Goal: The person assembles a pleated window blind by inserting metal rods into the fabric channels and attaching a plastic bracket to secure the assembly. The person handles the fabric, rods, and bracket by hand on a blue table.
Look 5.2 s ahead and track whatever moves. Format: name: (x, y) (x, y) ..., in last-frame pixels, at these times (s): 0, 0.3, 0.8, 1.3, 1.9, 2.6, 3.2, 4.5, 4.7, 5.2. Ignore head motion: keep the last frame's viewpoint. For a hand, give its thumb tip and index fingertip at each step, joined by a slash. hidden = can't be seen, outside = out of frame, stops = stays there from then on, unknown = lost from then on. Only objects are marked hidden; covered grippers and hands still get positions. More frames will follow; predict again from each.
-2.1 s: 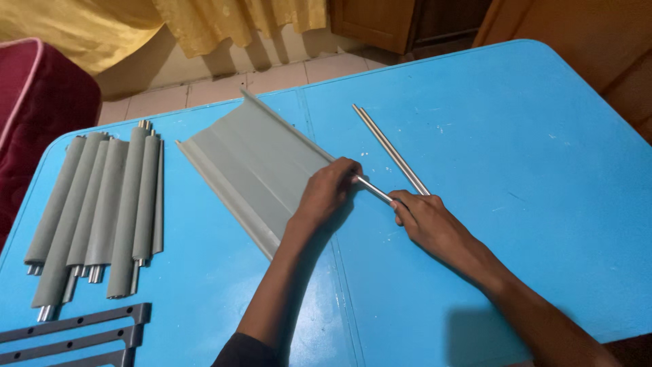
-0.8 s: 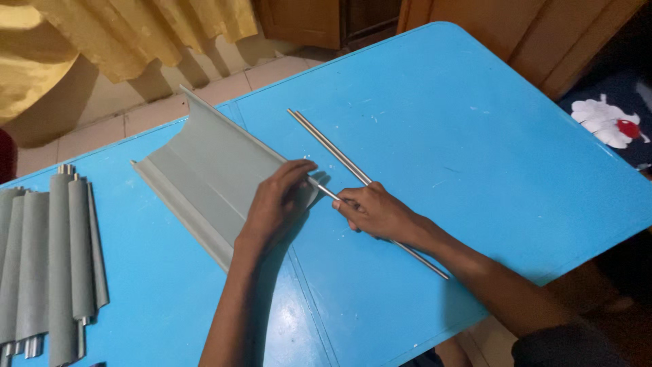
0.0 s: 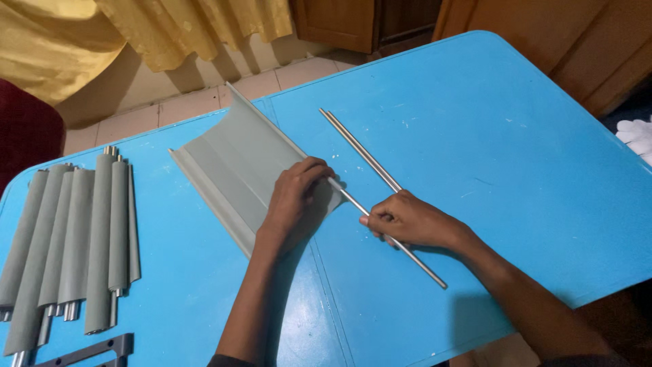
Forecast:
grey fabric panel: (244, 168) (267, 180) (253, 179) (258, 179) (268, 186) (271, 187) (268, 185) (270, 186) (275, 192) (273, 203)
single metal rod: (359, 207) (359, 201) (344, 192) (329, 180) (321, 161) (316, 154) (319, 156) (318, 159) (318, 160) (317, 168)
left hand: (315, 192)/(332, 174) (337, 202)/(355, 189) (324, 191)/(342, 182) (329, 198)/(347, 186) (352, 202)/(361, 199) (356, 202)/(362, 201) (351, 195)/(361, 185) (330, 189)/(328, 178) (305, 186)/(300, 170) (228, 238)/(216, 216)
right hand: (363, 221)/(383, 240) (358, 211)/(375, 231) (372, 232)/(397, 243) (384, 256)/(413, 246) (368, 233)/(387, 226) (367, 222)/(388, 236) (367, 222)/(392, 234) (362, 232)/(355, 211) (357, 235)/(354, 216) (345, 236)/(351, 220)

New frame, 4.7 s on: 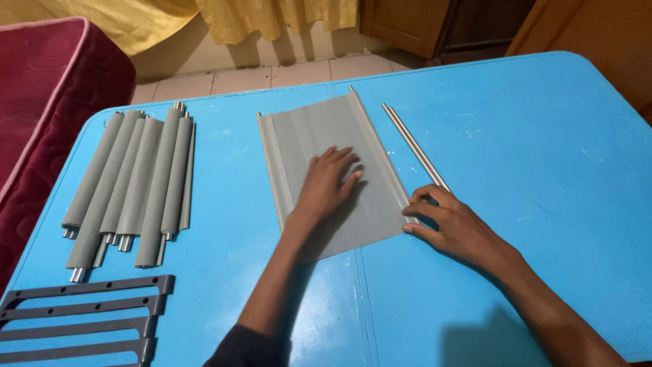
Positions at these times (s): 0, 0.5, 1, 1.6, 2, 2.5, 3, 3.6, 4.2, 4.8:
grey fabric panel: (331, 173) (329, 184) stops
single metal rod: (381, 151) (373, 160) (369, 169) (360, 188) stops
left hand: (360, 174)/(357, 158) (278, 208)/(268, 185) (276, 215)/(279, 194) (276, 219)/(280, 198) (275, 217)/(277, 196) (282, 217)/(278, 194) (276, 213)/(276, 193) (277, 215)/(275, 194) (228, 276)/(227, 260) (107, 317)/(104, 308)
right hand: (406, 232)/(404, 214) (392, 231)/(398, 217) (382, 237)/(388, 212) (293, 221)/(294, 186) (292, 220)/(296, 187) (297, 218)/(306, 180) (292, 224)/(288, 192) (296, 221)/(293, 192) (294, 219)/(291, 191) (148, 289)/(147, 272)

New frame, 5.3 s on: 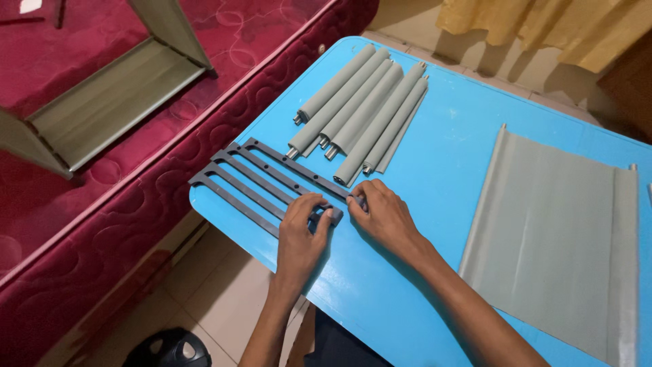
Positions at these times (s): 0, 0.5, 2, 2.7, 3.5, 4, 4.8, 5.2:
grey fabric panel: (555, 240) (555, 240) (551, 253) (542, 271) (538, 308) (525, 307) (505, 311) (494, 311)
single metal rod: (635, 265) (635, 265) (635, 265) (635, 265) (635, 265) (635, 265) (635, 265) (608, 358)
dark plastic bracket: (304, 171) (388, 174) (574, 217) (567, 223) (563, 225) (630, 213) (628, 223) (584, 224)
left hand: (330, 212)/(324, 201) (332, 213)/(329, 205) (480, 233)/(484, 211) (483, 233)/(479, 207) (488, 220)/(467, 195) (470, 215)/(464, 197) (480, 205)/(473, 174) (473, 196)/(468, 175)
right hand: (348, 200)/(356, 195) (459, 198)/(455, 188) outside/(639, 270) (651, 292)/(631, 271) outside/(639, 276) (634, 305)/(617, 263) (624, 289)/(624, 297) (577, 293)/(604, 306)

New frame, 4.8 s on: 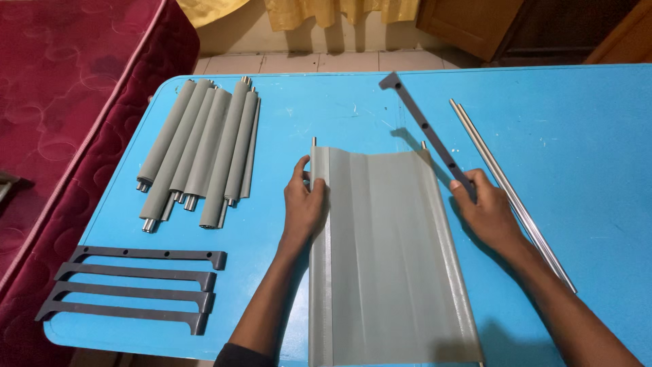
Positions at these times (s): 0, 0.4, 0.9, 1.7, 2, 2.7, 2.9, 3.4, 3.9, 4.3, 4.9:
grey fabric panel: (385, 255) (384, 257) (387, 253) (410, 265) (409, 268) (417, 270) (413, 270) (406, 263) stops
single metal rod: (451, 250) (448, 252) (448, 242) (476, 258) (468, 270) stops
dark plastic bracket: (430, 133) (407, 148) (439, 126) (425, 175) (437, 179) (416, 151) (395, 136) (386, 151) (392, 158) (409, 160) (413, 163)
left hand: (320, 180)/(307, 155) (315, 174)/(306, 157) (316, 175)/(308, 157) (336, 196)/(327, 166) (341, 196)/(335, 167) (349, 185)/(346, 178) (343, 189)/(341, 184) (342, 179)/(341, 181) (340, 177)/(350, 179) (342, 178)/(355, 186) (345, 182)/(359, 192)
right hand: (452, 184)/(459, 189) (429, 205)/(451, 204) (437, 201)/(455, 197) (456, 231)/(485, 229) (463, 209)/(481, 224) (442, 184)/(433, 164) (418, 165)/(414, 142) (375, 158)/(373, 143) (372, 167)/(369, 155) (371, 170)/(362, 155) (365, 169)/(354, 155)

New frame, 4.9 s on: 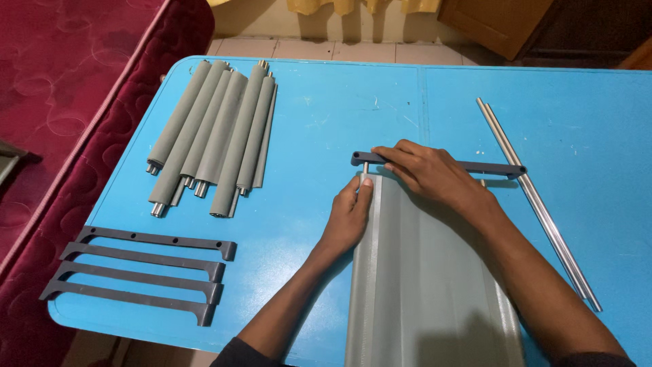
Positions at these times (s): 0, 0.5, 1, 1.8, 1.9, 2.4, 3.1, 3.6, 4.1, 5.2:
grey fabric panel: (428, 270) (426, 271) (423, 271) (421, 269) (420, 269) (419, 264) (388, 255) (396, 222) (424, 213) (439, 186)
single metal rod: (500, 283) (500, 283) (500, 283) (500, 283) (500, 283) (500, 283) (457, 244) (448, 183) (451, 161) (467, 135)
dark plastic bracket: (440, 165) (442, 166) (442, 172) (453, 169) (459, 173) (440, 160) (362, 143) (339, 128) (337, 136) (346, 130)
pair of metal rods: (534, 197) (534, 197) (534, 197) (534, 197) (534, 197) (534, 197) (534, 197) (534, 197) (534, 197) (631, 161)
left hand: (367, 180)/(380, 192) (367, 179)/(378, 195) (368, 180)/(375, 196) (368, 179)/(381, 191) (369, 179)/(380, 194) (352, 161)/(339, 167) (301, 149)/(304, 143) (289, 149)/(285, 148) (314, 159)/(305, 171) (330, 160)/(317, 164)
right hand: (388, 168)/(377, 152) (385, 171)/(380, 158) (385, 171)/(381, 160) (387, 171)/(385, 160) (389, 173)/(386, 161) (382, 165)/(374, 149) (375, 205)/(373, 187) (395, 198)/(401, 174) (409, 174)/(408, 158) (523, 136)/(505, 124)

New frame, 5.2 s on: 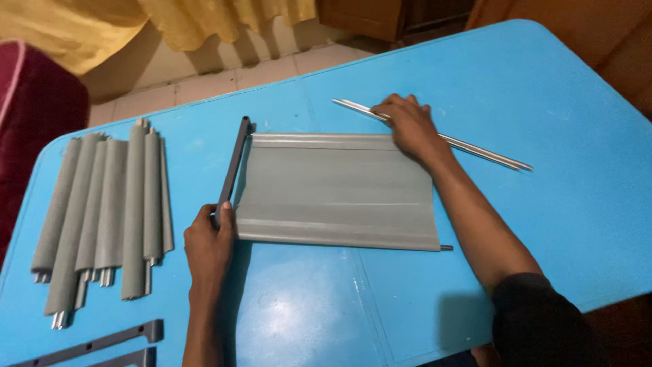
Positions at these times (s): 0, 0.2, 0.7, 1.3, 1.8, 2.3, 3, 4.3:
grey fabric panel: (336, 191) (346, 192) (349, 190) (351, 190) (349, 192) (344, 202) (346, 207) (354, 199)
single metal rod: (341, 137) (352, 138) (343, 138) (340, 137) (328, 150) stops
dark plastic bracket: (233, 168) (244, 168) (241, 169) (239, 169) (237, 168) (230, 160) (229, 144) (230, 163)
pair of metal rods: (433, 136) (433, 128) (438, 126) (441, 126) (438, 130) (417, 139) stops
left hand: (226, 204)/(219, 210) (236, 205)/(229, 211) (239, 210)/(239, 214) (243, 210)/(239, 212) (242, 210)/(239, 211) (223, 208)/(235, 211) (223, 212)/(228, 207) (226, 209)/(237, 218)
right hand: (392, 120)/(375, 114) (404, 122)/(372, 119) (403, 117)/(388, 106) (401, 122)/(392, 106) (377, 124)/(372, 107) (255, 256)/(263, 236) (251, 249)/(248, 225) (253, 256)/(253, 239)

